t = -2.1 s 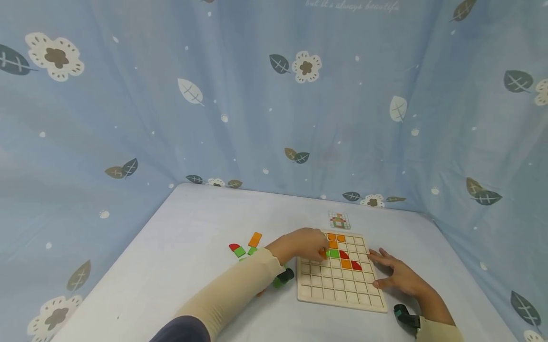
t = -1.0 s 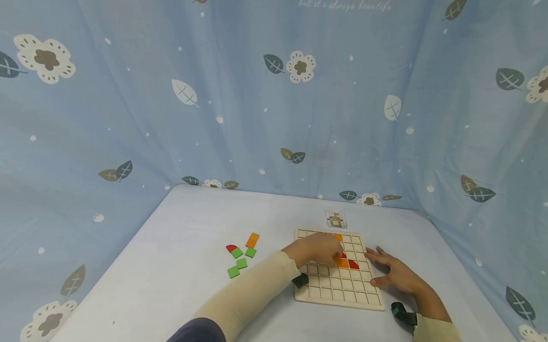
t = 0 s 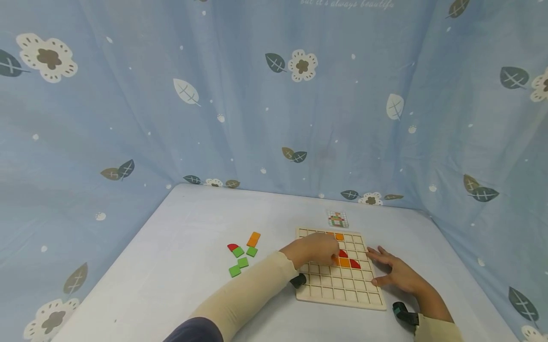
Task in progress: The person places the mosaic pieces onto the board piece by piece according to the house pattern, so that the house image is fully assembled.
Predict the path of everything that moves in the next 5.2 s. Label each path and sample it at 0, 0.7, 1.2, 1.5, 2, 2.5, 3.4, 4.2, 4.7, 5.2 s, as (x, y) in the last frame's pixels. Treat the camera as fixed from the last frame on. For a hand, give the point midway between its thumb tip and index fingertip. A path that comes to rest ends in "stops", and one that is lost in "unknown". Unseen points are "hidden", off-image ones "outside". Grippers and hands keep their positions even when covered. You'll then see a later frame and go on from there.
orange square tile: (255, 236) (255, 236) hidden hidden hidden (256, 236) (268, 237) (282, 239) (294, 244) (291, 246)
left hand: (331, 266) (306, 253) (286, 249) (275, 248) (261, 244) (251, 244) (266, 240) (282, 243) (294, 251) (289, 253)

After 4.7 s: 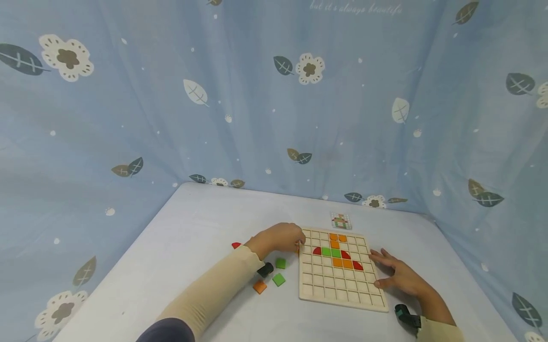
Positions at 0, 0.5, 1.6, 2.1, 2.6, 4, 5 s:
orange square tile: (298, 244) (295, 246) (317, 248) (327, 254) (328, 257) stops
left hand: (298, 251) (293, 253) (318, 256) (328, 262) (328, 265) (293, 250) (259, 242)

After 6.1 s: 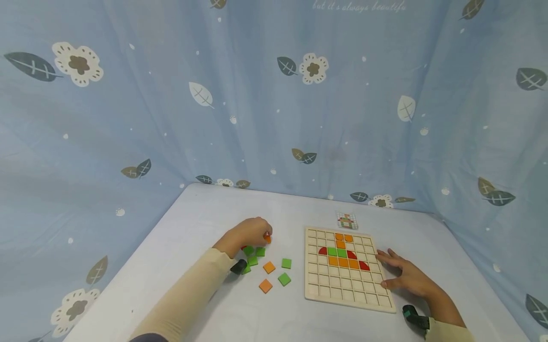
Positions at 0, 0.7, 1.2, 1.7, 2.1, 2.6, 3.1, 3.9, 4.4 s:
orange square tile: (267, 238) (287, 241) (298, 245) (310, 248) (318, 252) (322, 254) (324, 256) stops
left hand: (266, 242) (286, 245) (298, 248) (311, 252) (319, 258) (323, 261) (325, 263) (321, 261) (298, 252)

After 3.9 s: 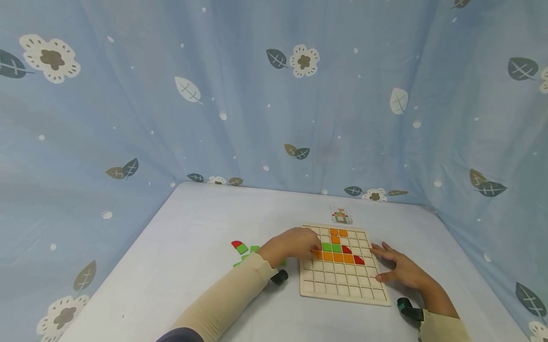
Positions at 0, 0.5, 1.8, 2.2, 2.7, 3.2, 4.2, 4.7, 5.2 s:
red quarter-circle tile: (236, 243) (236, 243) hidden (235, 243) (232, 242) (230, 241) (247, 238) (264, 241) (280, 241)
left hand: (316, 258) (293, 249) (245, 245) (236, 249) (232, 249) (229, 248) (247, 245) (264, 247) (280, 247)

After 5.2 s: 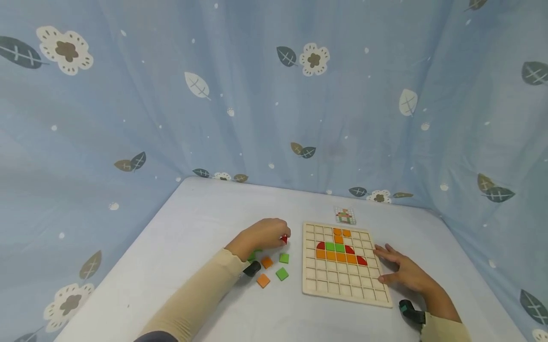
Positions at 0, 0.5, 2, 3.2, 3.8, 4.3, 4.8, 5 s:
red quarter-circle tile: (284, 238) (300, 244) (313, 252) stops
left hand: (284, 245) (299, 250) (312, 259) (304, 249) (285, 254) (283, 264) stops

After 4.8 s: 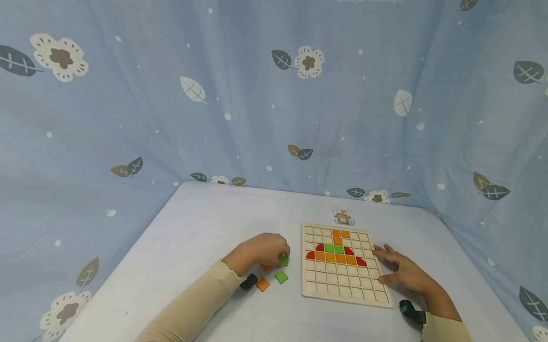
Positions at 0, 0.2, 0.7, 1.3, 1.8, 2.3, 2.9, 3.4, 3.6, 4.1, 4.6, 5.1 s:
green square tile: (284, 259) (284, 260) (297, 254) (318, 256) (334, 263) (349, 268) (353, 269) stops
left hand: (282, 268) (282, 267) (295, 260) (319, 263) (335, 268) (348, 274) (353, 275) (355, 276) (355, 276) (344, 271) (318, 268) (298, 272)

